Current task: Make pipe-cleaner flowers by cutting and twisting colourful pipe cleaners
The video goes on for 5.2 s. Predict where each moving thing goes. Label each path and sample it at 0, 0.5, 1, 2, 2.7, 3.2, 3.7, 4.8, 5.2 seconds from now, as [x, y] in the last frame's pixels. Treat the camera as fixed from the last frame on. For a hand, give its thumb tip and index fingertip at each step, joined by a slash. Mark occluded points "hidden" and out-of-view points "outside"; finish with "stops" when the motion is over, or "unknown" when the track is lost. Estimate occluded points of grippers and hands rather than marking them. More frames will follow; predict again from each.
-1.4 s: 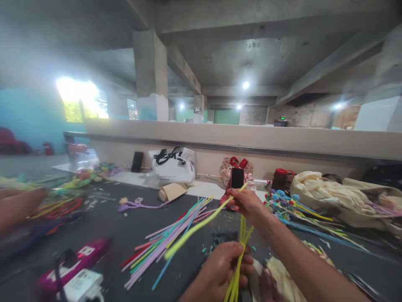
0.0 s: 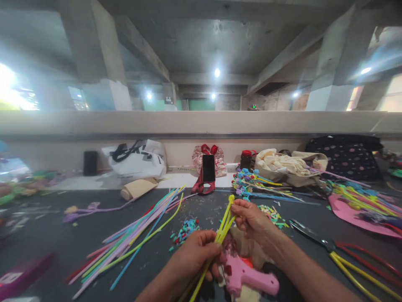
bunch of yellow pipe cleaners: [217, 245] [208, 239] [223, 241] [214, 258] [206, 260] [229, 233] [218, 228] [219, 237] [225, 232]
left hand: [223, 247]/[224, 252] [220, 232]/[222, 238] [227, 249]/[233, 263] [228, 239]/[230, 265] [222, 230]/[224, 246] [233, 246]/[236, 261] [223, 235]/[230, 247] [215, 221]/[218, 225] [203, 216]/[208, 220]
right hand: [231, 206]/[232, 209] [225, 224]/[223, 223] unknown

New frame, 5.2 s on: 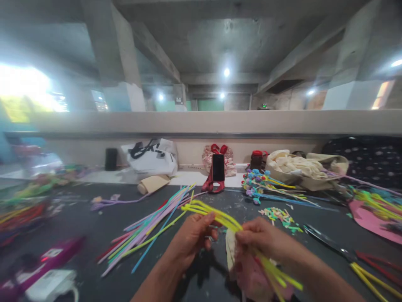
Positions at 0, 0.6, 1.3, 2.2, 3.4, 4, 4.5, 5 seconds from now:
bunch of yellow pipe cleaners: [237, 229] [257, 216] [260, 216] [259, 220] stops
pile of teal pipe-cleaner snippets: hidden [206, 230] [197, 267] [197, 267] hidden [201, 264] [201, 266] [200, 268]
left hand: [215, 213]/[219, 217] [200, 223]/[203, 215] [188, 227]/[190, 225] [189, 234]/[193, 236] [234, 240]/[232, 244] [202, 227]/[207, 229] [189, 214]/[191, 221] [190, 216]/[192, 222]
right hand: [237, 234]/[241, 254] [262, 219]/[264, 224] [249, 212]/[249, 216] [222, 242]/[223, 243] [250, 241]/[248, 241] [244, 260]/[249, 262] [224, 237]/[220, 238] [211, 240]/[205, 240]

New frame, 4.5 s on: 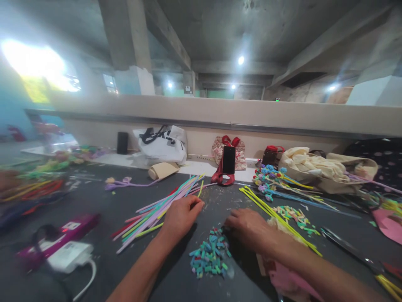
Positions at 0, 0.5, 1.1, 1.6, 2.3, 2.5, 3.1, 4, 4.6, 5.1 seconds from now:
bunch of pastel pipe cleaners: [157, 211] [157, 211] [157, 211] [157, 211] [157, 211] [157, 211] [163, 209] [160, 213] [166, 209] [167, 208]
pile of teal pipe-cleaner snippets: [211, 254] [211, 257] [207, 275] [203, 279] [206, 270] stops
left hand: [202, 203]/[203, 210] [203, 205]/[204, 211] [206, 210]/[207, 216] [205, 209]/[206, 215] [190, 208]/[189, 208] [187, 212]/[188, 216] [190, 207]/[191, 207] [183, 203]/[180, 202] [173, 203]/[174, 200] [175, 196]/[174, 200]
right hand: [236, 230]/[231, 230] [223, 231]/[216, 230] [242, 244]/[233, 248] [226, 244]/[216, 249] [238, 242]/[240, 251] [239, 240]/[237, 247] [236, 252]/[228, 256] [243, 251]/[238, 257] [242, 252]/[235, 257] [240, 246]/[235, 252]

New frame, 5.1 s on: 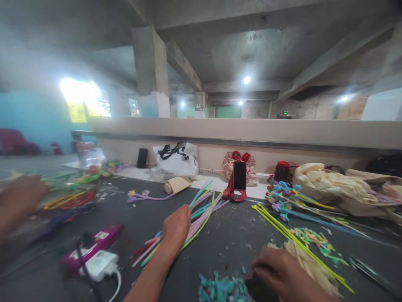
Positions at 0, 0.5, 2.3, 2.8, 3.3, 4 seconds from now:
long yellow-green pipe cleaner: [200, 229] [200, 229] [245, 221] [239, 231] [240, 232] [256, 209]
bunch of pastel pipe cleaners: [182, 223] [184, 224] [186, 221] [189, 220] [188, 224] [192, 227]
left hand: [190, 211]/[189, 215] [190, 209]/[190, 215] [187, 208]/[188, 215] [190, 207]/[192, 215] [190, 209]/[193, 214] [197, 215]/[196, 221]
right hand: [257, 268]/[252, 276] [220, 211]/[221, 214] [233, 176]/[232, 177] [220, 176]/[218, 177] [212, 181]/[211, 181] [254, 148]/[251, 149]

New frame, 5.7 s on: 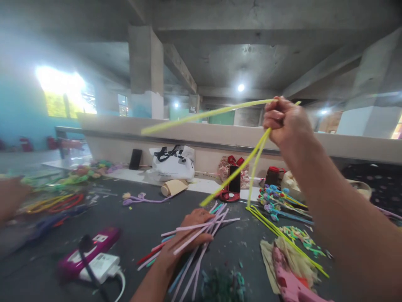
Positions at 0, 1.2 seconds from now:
long yellow-green pipe cleaner: [254, 168] [297, 273]
bunch of pastel pipe cleaners: [192, 239] [192, 230]
left hand: [211, 237]/[217, 219] [198, 236]/[196, 228]
right hand: [279, 102]/[276, 103] [303, 205]/[307, 207]

